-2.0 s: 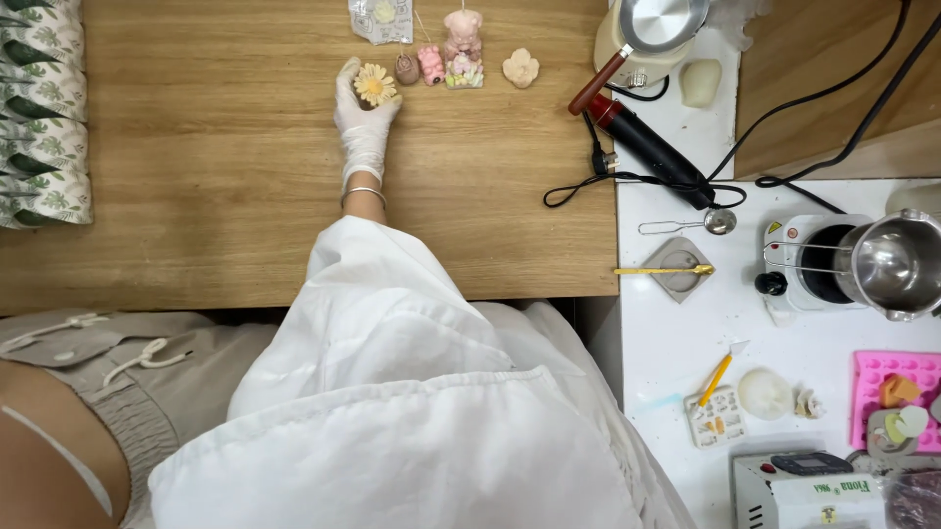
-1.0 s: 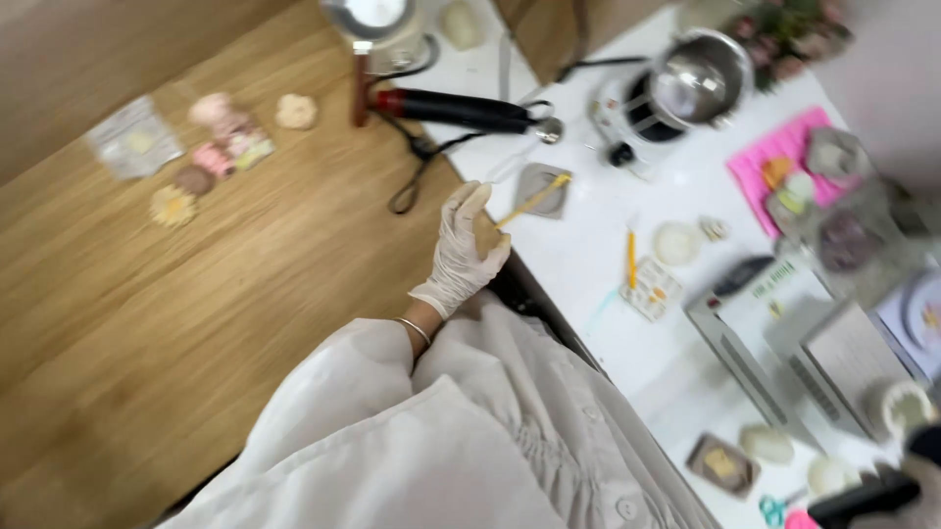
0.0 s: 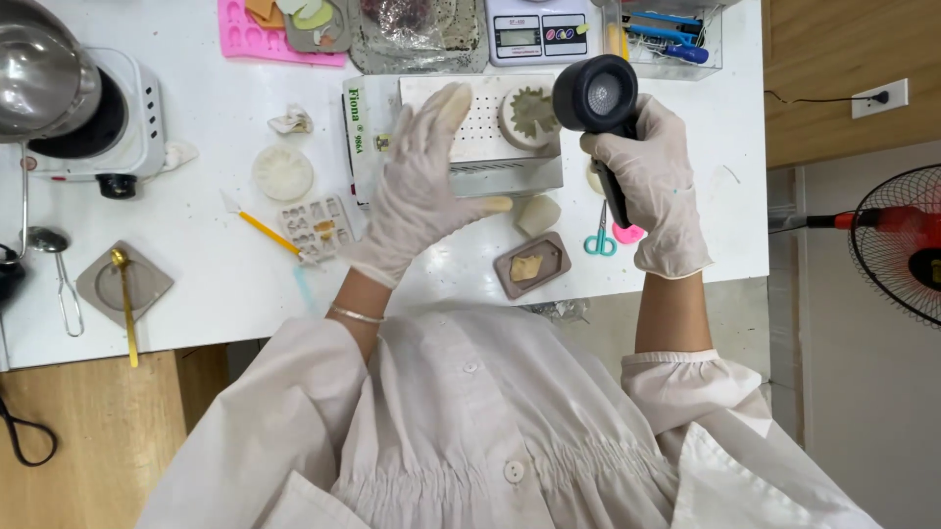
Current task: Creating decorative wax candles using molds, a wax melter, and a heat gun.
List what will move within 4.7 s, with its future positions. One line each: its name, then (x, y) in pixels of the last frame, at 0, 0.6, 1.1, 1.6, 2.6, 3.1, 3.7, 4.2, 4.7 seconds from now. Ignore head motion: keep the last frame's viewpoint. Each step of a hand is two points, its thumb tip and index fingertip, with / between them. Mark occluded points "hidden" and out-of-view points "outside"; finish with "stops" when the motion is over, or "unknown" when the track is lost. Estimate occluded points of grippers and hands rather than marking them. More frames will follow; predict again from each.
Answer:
black handheld fan: (603, 123) (592, 121) (590, 135) (623, 141) (602, 143) (593, 147) (588, 143) (590, 141) (590, 131)
left hand: (510, 201)/(452, 91) (548, 166)/(513, 42) (547, 151)/(510, 39) (554, 160)/(516, 41) (546, 166)/(495, 38) (541, 151)/(487, 32) (543, 166)/(485, 35) stops
right hand: (587, 143)/(596, 124) (582, 151)/(589, 119) (580, 165)/(585, 132) (606, 162)/(616, 138) (594, 163)/(598, 139) (583, 165)/(585, 144) (584, 159)/(584, 138) stops

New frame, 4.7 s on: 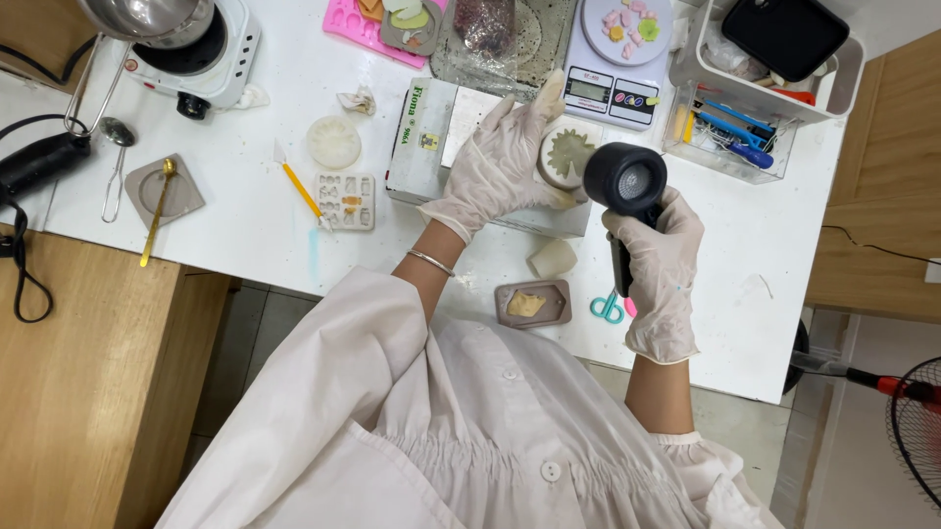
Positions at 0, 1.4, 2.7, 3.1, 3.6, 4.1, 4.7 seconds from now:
black handheld fan: (623, 198) (631, 193) (628, 138) (608, 163) (626, 148) (637, 144) (621, 151)
right hand: (605, 222)/(620, 197) (617, 210)/(632, 183) (610, 173)/(625, 100) (607, 186)/(614, 112) (617, 178)/(624, 107) (623, 181)/(631, 106) (619, 175)/(623, 107)

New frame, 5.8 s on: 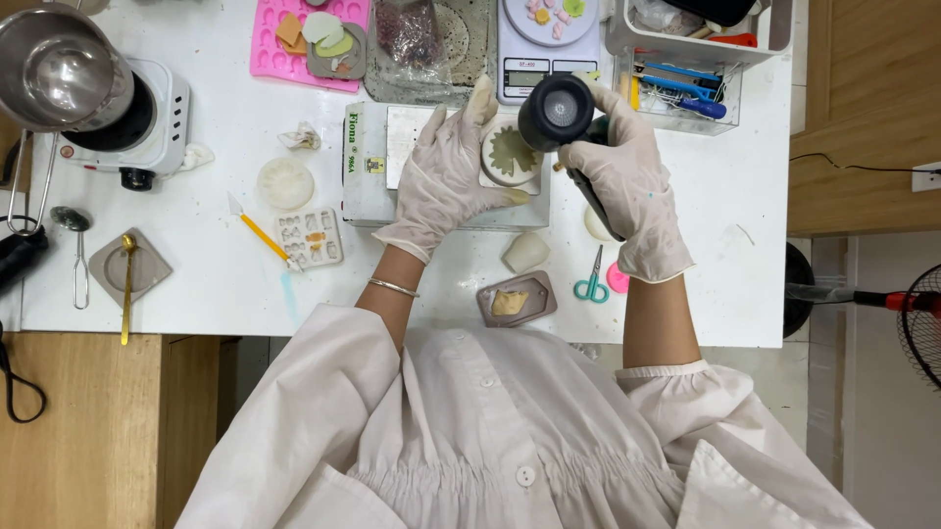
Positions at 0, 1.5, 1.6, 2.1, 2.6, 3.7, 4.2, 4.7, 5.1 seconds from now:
black handheld fan: (568, 132) (614, 213) (606, 236) (509, 314) (473, 350) (571, 375) (669, 362) (633, 188) (611, 181)
left hand: (532, 209)/(478, 82) (366, 319)/(341, 271) (344, 330)/(321, 285) (260, 358)/(244, 313) (234, 379)/(218, 336) (329, 358)/(331, 326) (471, 353)/(481, 313) (452, 361)/(449, 323) (370, 392)/(356, 360)
right hand: (561, 161)/(559, 94) (584, 219)/(627, 183) (577, 241)/(624, 208) (486, 316)/(525, 289) (483, 342)/(465, 348) (556, 402)/(545, 337) (654, 385)/(662, 328) (635, 228)/(686, 167) (623, 223)/(663, 157)

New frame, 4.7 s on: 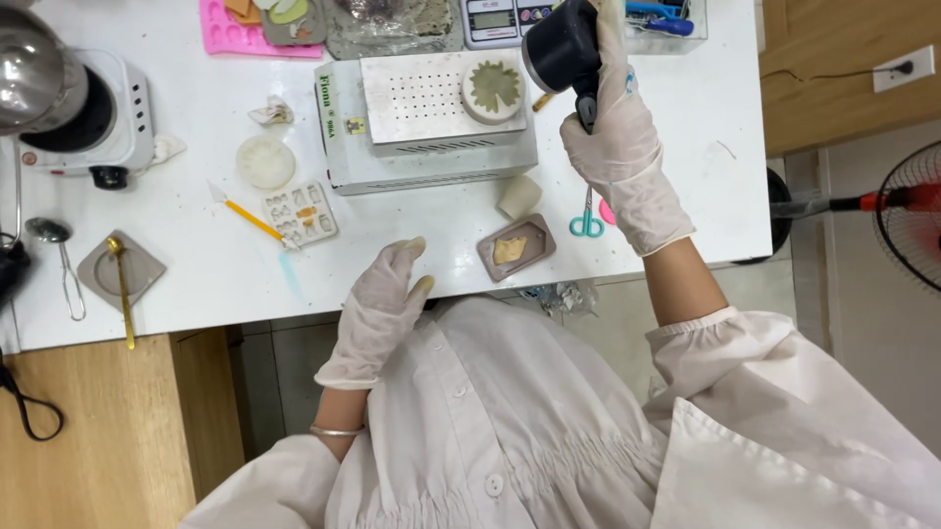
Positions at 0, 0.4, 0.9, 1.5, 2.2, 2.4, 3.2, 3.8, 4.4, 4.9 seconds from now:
black handheld fan: (573, 66) (551, 63) (561, 58) (568, 57) (581, 48) (571, 48) (528, 86) (524, 86) (562, 51) (540, 35)
left hand: (427, 280)/(419, 241) (351, 325)/(333, 296) (335, 327)/(320, 296) (352, 315)/(344, 285) (336, 329)/(326, 299) (341, 330)/(332, 301) (326, 351)/(301, 344) (276, 363)/(252, 362) (285, 343)/(264, 319) (295, 345)/(276, 321)
right hand: (584, 115)/(615, 24) (572, 114)/(592, 16) (579, 105)/(606, 11) (586, 104)/(610, 7) (586, 108)/(638, 14) (575, 106)/(613, 20) (526, 139)/(532, 72) (515, 139)/(532, 91) (560, 105)/(590, 38) (553, 74)/outside

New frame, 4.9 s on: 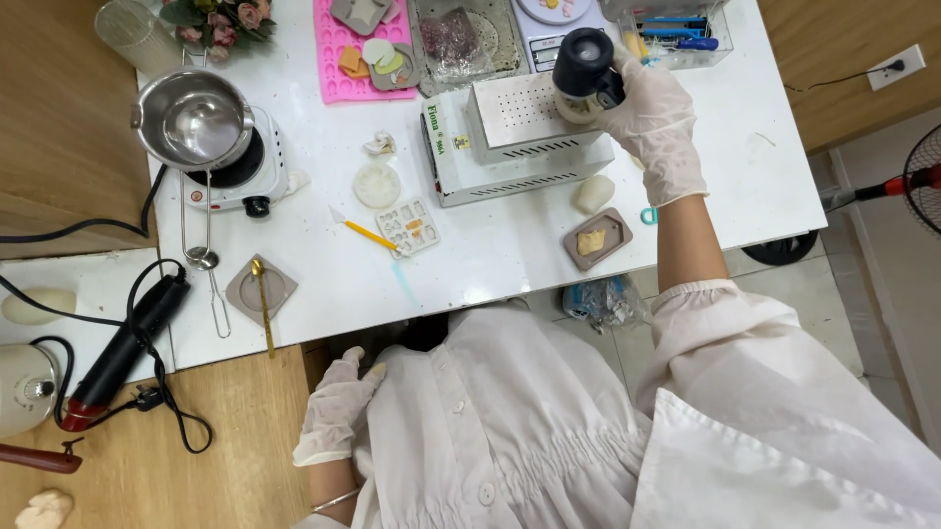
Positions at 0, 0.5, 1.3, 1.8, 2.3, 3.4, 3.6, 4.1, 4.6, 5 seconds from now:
black handheld fan: (591, 71) (594, 75) (610, 92) (601, 101) (632, 142) (486, 288) (487, 287) (471, 275) (467, 250) (476, 258)
orange wax pieces: (351, 62) (351, 62) (351, 62) (351, 62) (351, 62) (351, 62) (351, 62) (328, 88) (269, 108) (143, 114)
left hand: (381, 368)/(357, 349) (384, 358)/(358, 339) (407, 358)/(382, 336) (417, 352)/(390, 336) (402, 350)/(376, 335) (317, 144)/(289, 107) (330, 100)/(302, 45) (332, 103)/(319, 69) (282, 118)/(247, 85) (159, 127)/(123, 105)
right hand: (604, 101)/(624, 37) (602, 112)/(613, 53) (602, 142)/(622, 81) (590, 148)/(607, 98) (618, 181)/(684, 118) (466, 308)/(484, 258) (474, 299)/(488, 248) (477, 282)/(473, 262) (462, 258)/(467, 227) (465, 271)/(479, 239)

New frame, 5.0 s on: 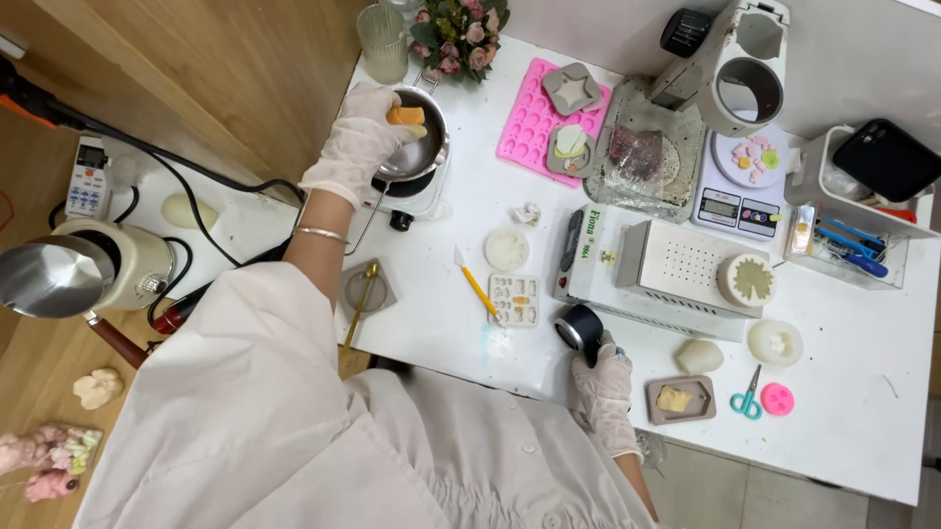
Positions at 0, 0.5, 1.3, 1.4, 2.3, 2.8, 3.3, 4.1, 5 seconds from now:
black handheld fan: (585, 342) (585, 356) (598, 360) stops
orange wax pieces: (407, 118) (382, 163) stops
gold spoon: (360, 303) (360, 303) (408, 326) (414, 325) (432, 321) (444, 319) (433, 321) (462, 325) (464, 334)
gray square mold with round cavity: (368, 289) (368, 289) (368, 289) (368, 289) (404, 311) (406, 310) (410, 310) (414, 308) (424, 307)
left hand: (418, 136)/(400, 106) (351, 219)/(339, 187) (412, 352)/(404, 356) (424, 362)/(421, 361) (396, 307)/(392, 297) (398, 309)/(389, 299) (399, 307)/(392, 300) (408, 306)/(393, 301) (442, 318)/(432, 273)
right hand: (579, 356)/(604, 333) (579, 375)/(596, 350) (395, 342)/(393, 359) (400, 338)/(398, 356) (442, 337)/(421, 306) (444, 329)/(428, 301) (434, 321)/(423, 305) (460, 334)/(455, 316) (460, 339)/(452, 358)

